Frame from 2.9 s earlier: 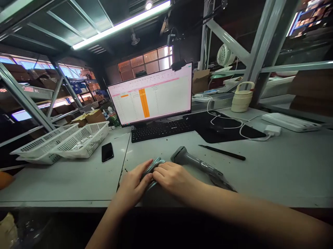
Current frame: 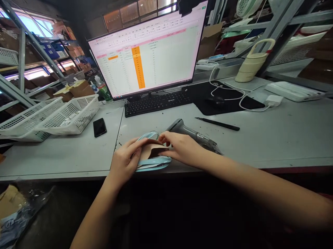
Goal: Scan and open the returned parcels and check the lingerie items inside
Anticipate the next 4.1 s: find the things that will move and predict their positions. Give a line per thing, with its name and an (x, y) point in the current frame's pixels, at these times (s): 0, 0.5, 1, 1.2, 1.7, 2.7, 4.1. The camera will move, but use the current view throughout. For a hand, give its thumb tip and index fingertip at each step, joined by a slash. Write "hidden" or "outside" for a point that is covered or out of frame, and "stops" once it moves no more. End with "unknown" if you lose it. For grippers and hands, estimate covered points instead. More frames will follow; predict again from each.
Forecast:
clear zip pouch with light blue trim: (150, 154) (146, 159) (154, 158) (150, 154) (122, 142) stops
beige adhesive bra: (151, 150) (151, 156) (188, 138) (213, 123) (186, 128) (161, 172) (164, 170)
left hand: (139, 147)/(147, 137) (133, 156)/(142, 146) (151, 175)/(136, 146) (148, 176)/(146, 158) (157, 166)/(165, 154) (125, 166)/(147, 160) (154, 202)/(145, 161)
right hand: (159, 151)/(158, 141) (167, 158)/(153, 157) (194, 126)/(188, 126) (184, 129)/(187, 128) (195, 131)/(195, 125) (168, 155)/(165, 160) (169, 144)/(172, 147)

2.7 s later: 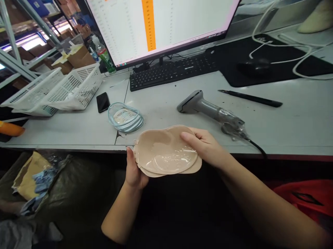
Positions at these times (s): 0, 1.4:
left hand: (127, 143)/(152, 138) (157, 180)/(150, 139)
right hand: (178, 133)/(174, 138) (181, 120)/(184, 125)

